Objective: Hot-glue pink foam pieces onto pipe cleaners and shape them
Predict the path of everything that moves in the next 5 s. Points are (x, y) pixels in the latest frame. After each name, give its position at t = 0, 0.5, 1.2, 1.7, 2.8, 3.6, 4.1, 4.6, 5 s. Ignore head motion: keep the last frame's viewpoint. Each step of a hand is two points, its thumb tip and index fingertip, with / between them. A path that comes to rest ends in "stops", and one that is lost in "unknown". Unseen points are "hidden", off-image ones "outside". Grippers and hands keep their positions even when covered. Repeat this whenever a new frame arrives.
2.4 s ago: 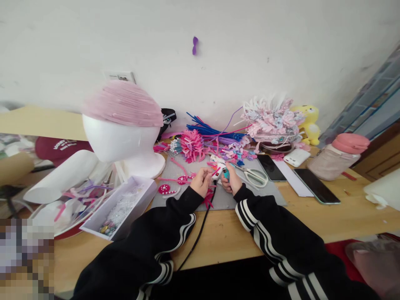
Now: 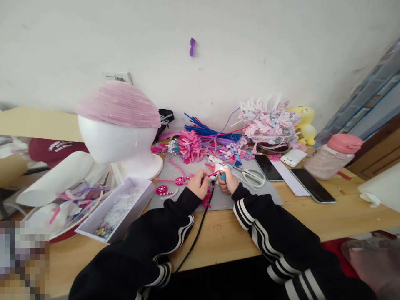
teal lighter: (223, 176) (225, 174) (223, 172) (225, 169) hidden hidden (229, 172) stops
left hand: (206, 178)/(209, 178) (207, 176)/(208, 176) (209, 178)/(212, 171) (212, 178)/(210, 181) (214, 178)/(212, 185) (214, 178)/(211, 184) (208, 176)/(207, 181) (206, 168)/(206, 164) (207, 165)/(207, 167)
right hand: (221, 169)/(223, 180) (222, 164)/(218, 177) (212, 174)/(214, 177) (220, 166)/(221, 175) unknown

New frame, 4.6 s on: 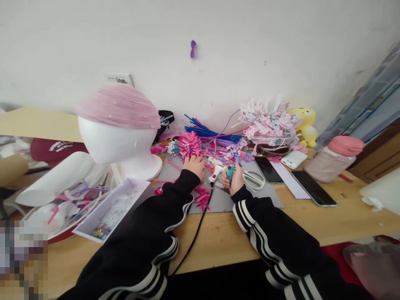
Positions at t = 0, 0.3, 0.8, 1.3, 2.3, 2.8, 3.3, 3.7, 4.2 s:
teal lighter: (230, 172) (230, 173) (229, 174) (223, 176) (222, 178) (222, 179) (224, 178) (224, 177) (222, 180)
left hand: (205, 169)/(206, 166) (206, 167)/(207, 168) (206, 170)/(206, 169) (205, 177)/(205, 180) (210, 183)/(209, 187) (210, 183)/(209, 187) (210, 183)/(208, 187) (208, 181)/(209, 186) (208, 181)/(211, 189)
right hand: (235, 163)/(228, 177) (234, 163)/(227, 177) (234, 162)/(227, 177) (224, 165)/(224, 182) unknown

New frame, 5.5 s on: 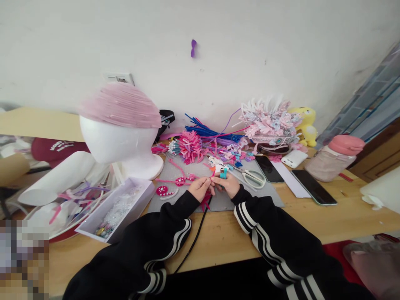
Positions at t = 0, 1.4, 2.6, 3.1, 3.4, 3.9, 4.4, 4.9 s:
teal lighter: (224, 172) (222, 175) (221, 180) (220, 180) (220, 180) (220, 180) (232, 170) (237, 169)
short hot-pink strip: (211, 179) (208, 179) hidden (213, 179) (212, 178) (212, 179) (203, 180) hidden
right hand: (212, 178)/(214, 182) (220, 165)/(217, 179) (217, 170)/(221, 182) (216, 169)/(220, 182) (217, 171)/(220, 182) (217, 170)/(221, 183) (236, 160)/(228, 170) (236, 161)/(233, 163)

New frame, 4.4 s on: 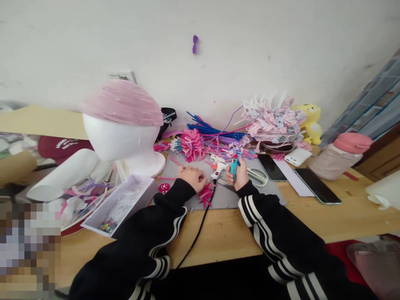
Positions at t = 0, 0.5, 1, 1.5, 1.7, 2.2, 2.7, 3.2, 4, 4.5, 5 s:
teal lighter: (234, 168) (239, 167) (253, 162) (224, 173) (224, 174) (223, 176) (221, 177) (221, 178) (223, 171) (223, 171) (219, 174)
short light-pink strip: hidden hidden (204, 159) (212, 177) (211, 176) (212, 176) (212, 176) (212, 176) (210, 177) stops
left hand: (206, 177)/(202, 180) (210, 167)/(209, 165) (203, 168)/(203, 161) (208, 179)/(209, 182) (206, 177)/(207, 184) (207, 178)/(208, 185) (208, 179)/(209, 186) (209, 179)/(209, 186) (207, 177)/(208, 183) (211, 182)/(209, 187) (207, 181)/(207, 182)
right hand: (238, 158)/(230, 168) (239, 159)/(235, 161) (257, 154)/(248, 157) (225, 163)/(220, 177) (224, 163)/(219, 179) (220, 165)/(224, 181) (218, 168)/(223, 180) (218, 168)/(222, 180) (213, 175)/(213, 177) (213, 173)/(216, 179) (209, 178)/(212, 181)

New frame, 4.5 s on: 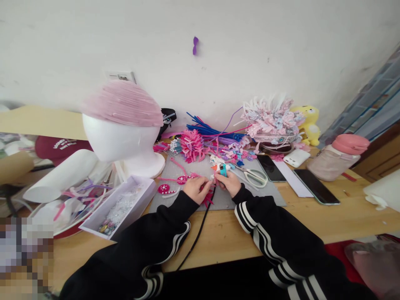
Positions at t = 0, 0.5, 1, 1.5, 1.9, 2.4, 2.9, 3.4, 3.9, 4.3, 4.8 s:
teal lighter: (223, 172) (220, 174) (224, 175) (223, 177) (222, 178) (221, 178) (227, 173) (268, 156) (260, 159) (257, 165) (257, 165)
short light-pink strip: (212, 179) (209, 179) (211, 178) (213, 177) (213, 178) (212, 177) (212, 178) (212, 178) (212, 179) (196, 166) (188, 165)
left hand: (211, 183)/(209, 188) (208, 182)/(207, 182) (207, 181)/(206, 186) (208, 181)/(206, 187) (208, 182)/(207, 187) (208, 182)/(207, 187) (207, 181)/(206, 187) (209, 182)/(207, 187) (209, 183)/(209, 188) (195, 169)/(196, 173) (190, 167)/(190, 171)
right hand: (213, 174)/(216, 180) (209, 179)/(212, 182) (221, 164)/(225, 180) unknown

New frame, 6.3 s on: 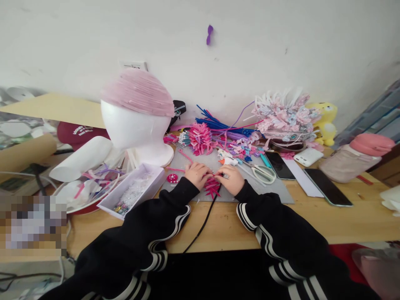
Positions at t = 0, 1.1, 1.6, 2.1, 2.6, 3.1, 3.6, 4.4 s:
small magenta strip: (216, 174) (217, 171) (217, 170) (216, 172) (222, 163) (221, 171) (218, 173) (217, 178)
long pink strip: (186, 157) hidden hidden (177, 158) (219, 158) (218, 163) (204, 157) (195, 159)
left hand: (211, 175)/(209, 176) (198, 161)/(195, 154) (191, 162)/(188, 161) (185, 163)/(181, 161) (210, 171)/(211, 172) (218, 180)/(218, 177) (210, 169)/(209, 168) (192, 175)/(190, 170)
right hand: (214, 176)/(214, 178) (218, 174)/(217, 175) (220, 173)/(216, 174) (219, 175)/(216, 176) (223, 169)/(221, 162) (221, 170)/(220, 169) (222, 172)/(219, 171) (219, 182)/(219, 180)

